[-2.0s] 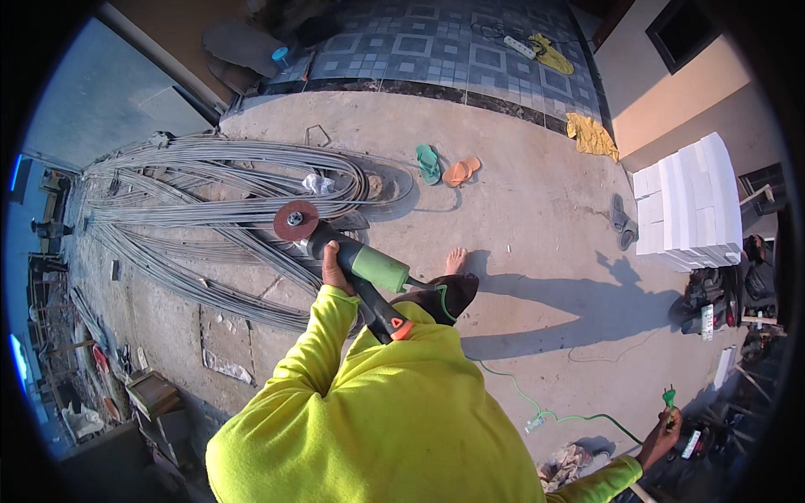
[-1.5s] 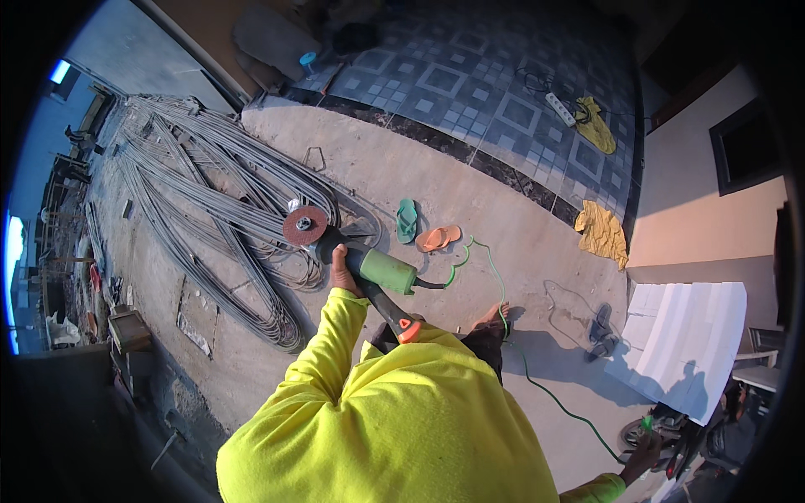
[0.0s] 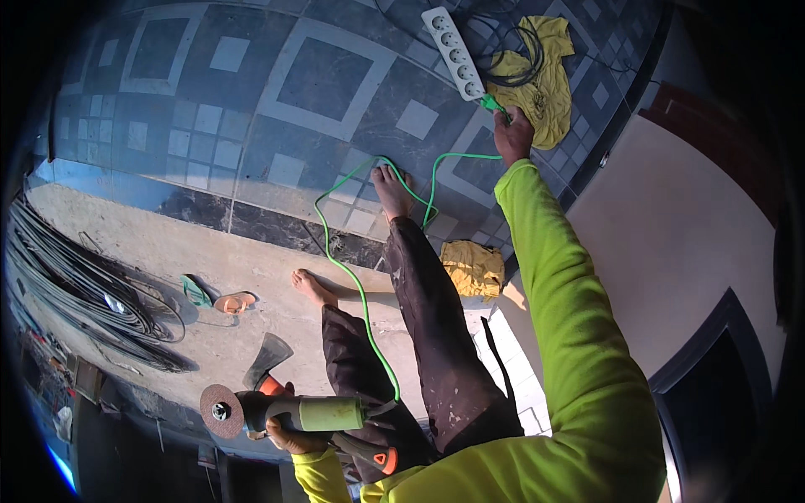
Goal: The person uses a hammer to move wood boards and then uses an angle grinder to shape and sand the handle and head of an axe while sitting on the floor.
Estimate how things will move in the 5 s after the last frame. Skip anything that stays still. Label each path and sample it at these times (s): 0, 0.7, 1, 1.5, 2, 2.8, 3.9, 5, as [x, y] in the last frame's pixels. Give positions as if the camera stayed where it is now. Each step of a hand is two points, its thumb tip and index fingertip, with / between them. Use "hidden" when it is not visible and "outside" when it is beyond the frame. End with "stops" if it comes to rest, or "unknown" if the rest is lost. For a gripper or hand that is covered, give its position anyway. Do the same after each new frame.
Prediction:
green angle grinder: [287, 414] [300, 401] [299, 397] [298, 385] [302, 381] [211, 440] hidden hidden
axe with orange and black handle: [277, 390] [284, 370] [285, 365] [283, 352] [289, 345] [169, 397] hidden hidden
left hand: [264, 422]/[277, 388] [279, 409]/[290, 373] [279, 406]/[289, 371] [279, 392]/[290, 358] [280, 388]/[293, 352] [196, 477]/[187, 385] unknown
right hand: [497, 109]/[505, 108] [475, 94]/[482, 99] [476, 97]/[483, 102] [482, 101]/[490, 105] [475, 100]/[483, 105] [484, 205]/[489, 181] unknown

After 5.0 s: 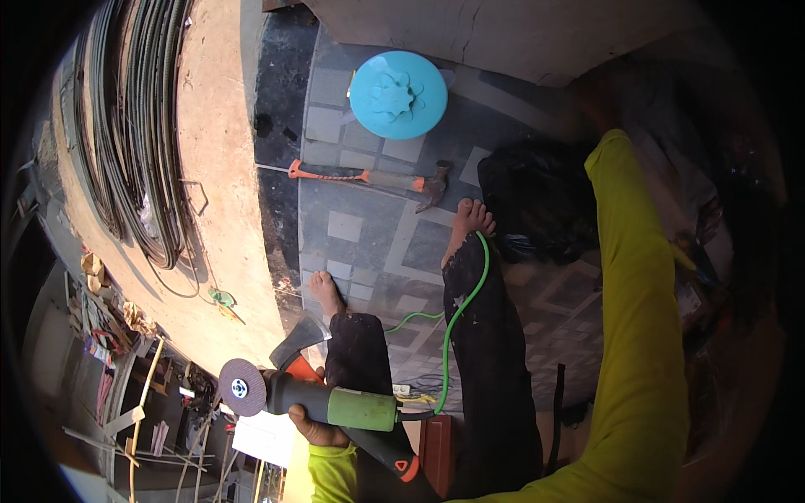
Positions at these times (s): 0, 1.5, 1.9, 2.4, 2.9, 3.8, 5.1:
green angle grinder: [314, 401] [247, 461] [239, 452] [229, 470] [238, 473] [235, 430] [234, 427]
axe with orange and black handle: [346, 421] [271, 468] [255, 459] [243, 471] [249, 475] [248, 437] [246, 438]
wooden handle piece: hidden outside outside [336, 475] [384, 426] [308, 446] [242, 394]
left hand: [291, 409]/[309, 380] [235, 467]/[238, 452] [227, 460]/[228, 445] [224, 470]/[226, 456] [225, 474]/[227, 461] [225, 437]/[229, 426] [228, 430]/[230, 424]
right hand: [576, 82]/[584, 73] outside outside [344, 500]/[348, 499] [361, 459]/[380, 447] [312, 476]/[317, 465] [238, 420]/[235, 412]

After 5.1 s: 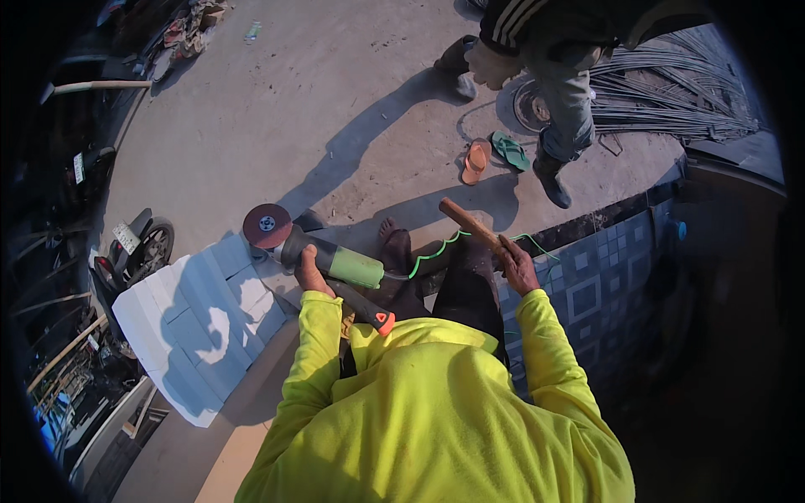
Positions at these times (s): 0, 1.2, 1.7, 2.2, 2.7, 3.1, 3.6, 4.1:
green angle grinder: [320, 255] [340, 187] [333, 189] [360, 182] [360, 182] hidden hidden hidden
axe with orange and black handle: [350, 298] [337, 197] [333, 204] [358, 202] [358, 202] hidden hidden hidden
wooden handle piece: [475, 228] [375, 168] [375, 168] [375, 168] [375, 168] hidden hidden hidden
left hand: [310, 245]/[311, 242] [345, 180]/[331, 189] [336, 184]/[318, 193] [355, 219]/[339, 199] [413, 258]/[400, 247] [614, 279]/[611, 268] [669, 296]/[669, 289] [664, 265]/[677, 257]
right hand: [504, 246]/[501, 233] [471, 231]/[477, 227] [458, 246]/[462, 246] [460, 340]/[464, 340] [519, 366]/[521, 362] [603, 375]/[602, 372] [629, 362]/[626, 367] [642, 321]/[647, 321]

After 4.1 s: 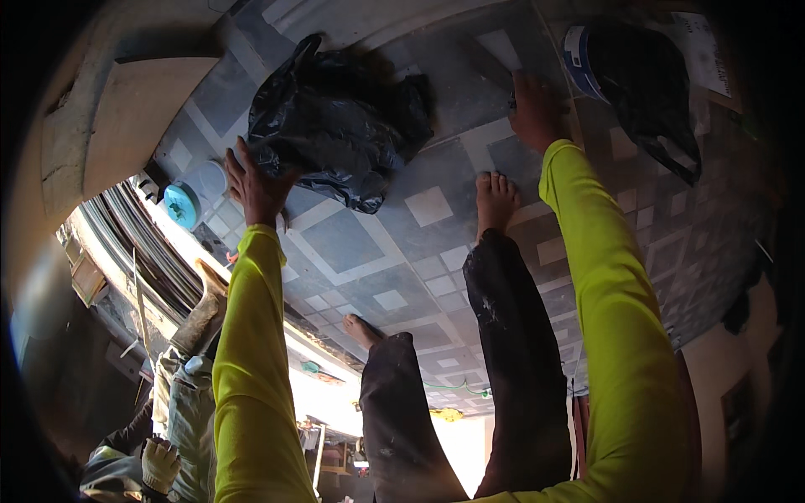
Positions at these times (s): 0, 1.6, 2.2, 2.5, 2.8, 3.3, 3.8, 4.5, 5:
claw hammer with orange and gray handle: [246, 245] [246, 245] [246, 245] [246, 245] [246, 245] [246, 245] [250, 249] [565, 226] [594, 399]
reddish-brown rectangular board: [145, 113] [152, 118] [177, 170] [198, 273] [302, 244] [314, 130] [308, 124] [202, 145] [202, 145]
gray plywood board with broken edge: [82, 113] [82, 113] [82, 113] [82, 113] [82, 113] [82, 113] [82, 113] [82, 113] [113, 99]
left hand: [296, 175]/[243, 143] [268, 233]/[241, 220] [251, 222]/[268, 215] [271, 237]/[291, 212] [321, 299]/[344, 286] [269, 176]/[269, 182] [270, 231]/[266, 230] [150, 146]/[107, 126] [70, 119]/[74, 133]
right hand: [514, 114]/[517, 80] [137, 80]/[118, 57] [205, 185]/[192, 174] [305, 355]/[280, 332] [479, 343]/[496, 333] [401, 156]/[410, 168] [391, 164]/[404, 160] [557, 281]/[563, 281] [581, 423]/[580, 429]

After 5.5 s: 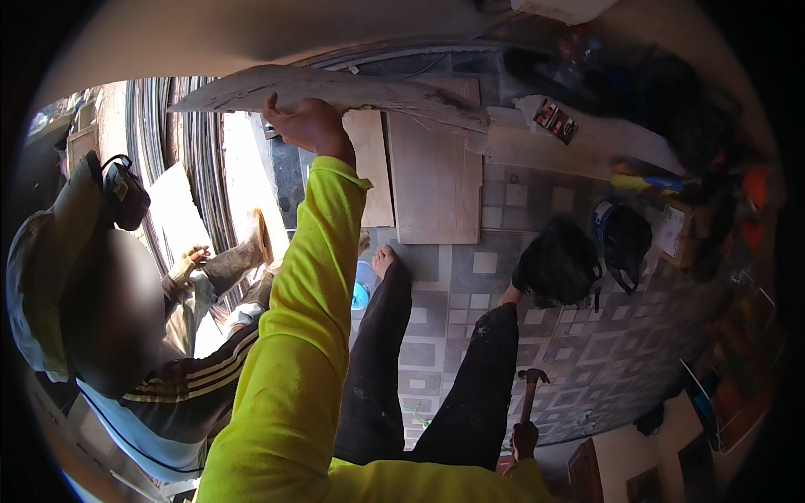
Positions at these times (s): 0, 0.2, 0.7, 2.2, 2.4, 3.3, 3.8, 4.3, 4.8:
claw hammer with orange and gray handle: [527, 405] [539, 404] [601, 392] [461, 289] [454, 286] [510, 284] [562, 248] [560, 266] [560, 266]
gray plywood board with broken edge: [333, 96] [317, 150] [394, 334] [445, 300] [445, 300] [453, 300] [437, 312] [464, 234] [459, 256]
small pale wooden board: [370, 170] [370, 170] [370, 170] [358, 177] [356, 160] [334, 240] stops
left hand: [304, 106]/[274, 96] [274, 186]/[237, 168] [358, 370]/[349, 348] [369, 210]/[360, 213] [363, 186]/[348, 190] [415, 298]/[408, 304] [402, 319]/[402, 317] [364, 293]/[338, 285] [362, 294]/[329, 280]
right hand: [514, 426]/[515, 429] [529, 426]/[530, 430] [593, 400]/[593, 403] [462, 283]/[463, 287] [452, 284]/[454, 288] [502, 285]/[516, 280] [559, 261]/[570, 251] [532, 300]/[537, 293] [501, 304]/[509, 300]

